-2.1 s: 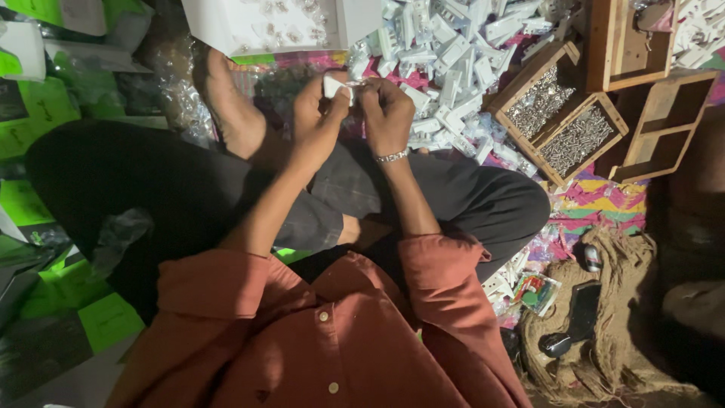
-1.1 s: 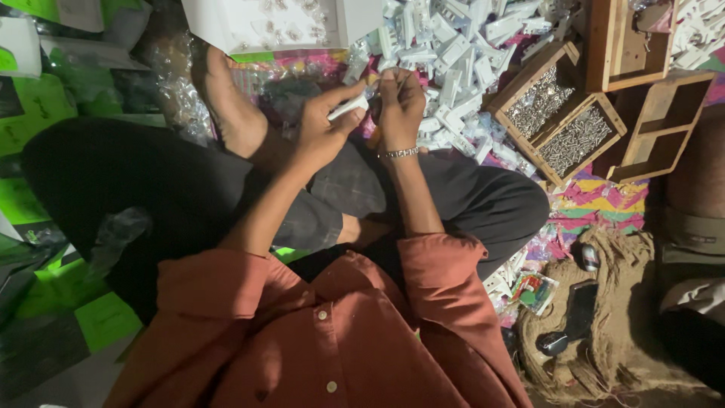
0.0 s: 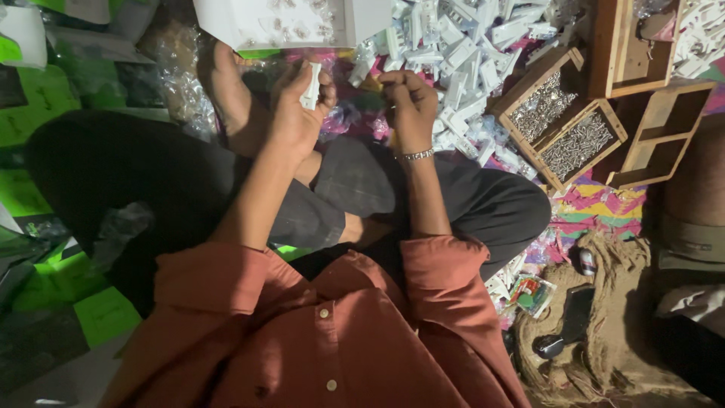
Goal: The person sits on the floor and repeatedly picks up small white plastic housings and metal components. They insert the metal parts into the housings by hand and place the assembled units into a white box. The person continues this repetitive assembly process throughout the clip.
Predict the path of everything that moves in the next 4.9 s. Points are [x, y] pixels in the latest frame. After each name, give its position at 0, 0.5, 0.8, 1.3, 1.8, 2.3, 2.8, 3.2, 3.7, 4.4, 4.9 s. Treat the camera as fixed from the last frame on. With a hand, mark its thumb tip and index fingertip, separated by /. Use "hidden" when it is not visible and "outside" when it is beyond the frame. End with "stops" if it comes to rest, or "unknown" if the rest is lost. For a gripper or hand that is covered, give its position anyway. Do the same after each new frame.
white plastic housing: [310, 86] [339, 103] [345, 105] [324, 100] [345, 105] [333, 101] [337, 104] [337, 107] [332, 103] [327, 100] hidden
small clear plastic wrapper: hidden hidden hidden hidden [372, 96] [360, 102] [363, 105] [367, 102] [397, 41] hidden hidden
left hand: [305, 65]/[313, 63] [342, 81]/[349, 79] [344, 86]/[354, 80] [321, 67]/[334, 73] [370, 108]/[367, 103] [352, 101]/[351, 97] [354, 107]/[353, 101] [354, 106]/[350, 102] [364, 123]/[359, 114] [311, 64]/[340, 69] [325, 69]/[339, 76]
right hand: [391, 88]/[381, 82] [350, 108]/[355, 81] [357, 115]/[357, 99] [382, 123]/[385, 97] [382, 108]/[378, 108] [372, 104]/[373, 93] [374, 106]/[371, 93] [380, 93]/[380, 90] [404, 42]/[409, 32] [328, 115]/[340, 90] outside

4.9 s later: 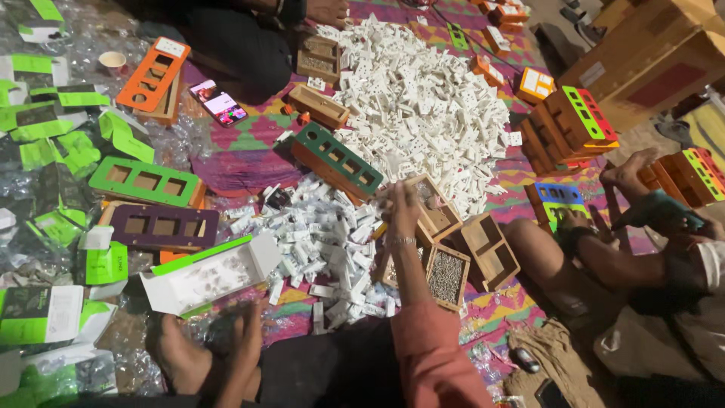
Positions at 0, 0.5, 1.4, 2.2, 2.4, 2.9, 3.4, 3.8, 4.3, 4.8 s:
white plastic housing: hidden hidden [269, 310] [269, 311] [271, 311] [269, 306] [254, 296] [266, 308] [271, 311] [269, 316]
yellow-handled screwdriver: hidden [335, 301] hidden hidden [281, 304] [280, 313] [285, 311] [289, 309] [290, 315] hidden
left hand: [254, 304]/[268, 305] [262, 309]/[253, 301] [266, 312]/[271, 302] [265, 311]/[264, 297] [273, 314]/[266, 295] [280, 315]/[270, 297] [259, 305]/[251, 289] [274, 315]/[268, 296] [280, 319]/[273, 302] [266, 315]/[267, 297]
right hand: [390, 191]/[389, 195] [297, 303]/[295, 293] [276, 319]/[276, 298] [287, 312]/[285, 309] [286, 313]/[279, 300] [288, 316]/[275, 301] [294, 348]/[297, 343] [279, 315]/[282, 309] [284, 320]/[284, 311] [283, 312]/[287, 307]

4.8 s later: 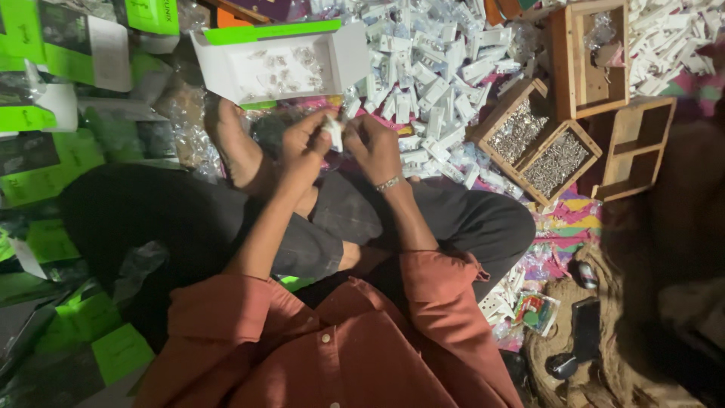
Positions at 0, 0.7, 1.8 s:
left hand: [330, 131]/[336, 112] [332, 124]/[336, 116] [341, 135]/[344, 131]
right hand: [350, 135]/[355, 131] [368, 116]/[367, 119] [363, 114]/[364, 133]

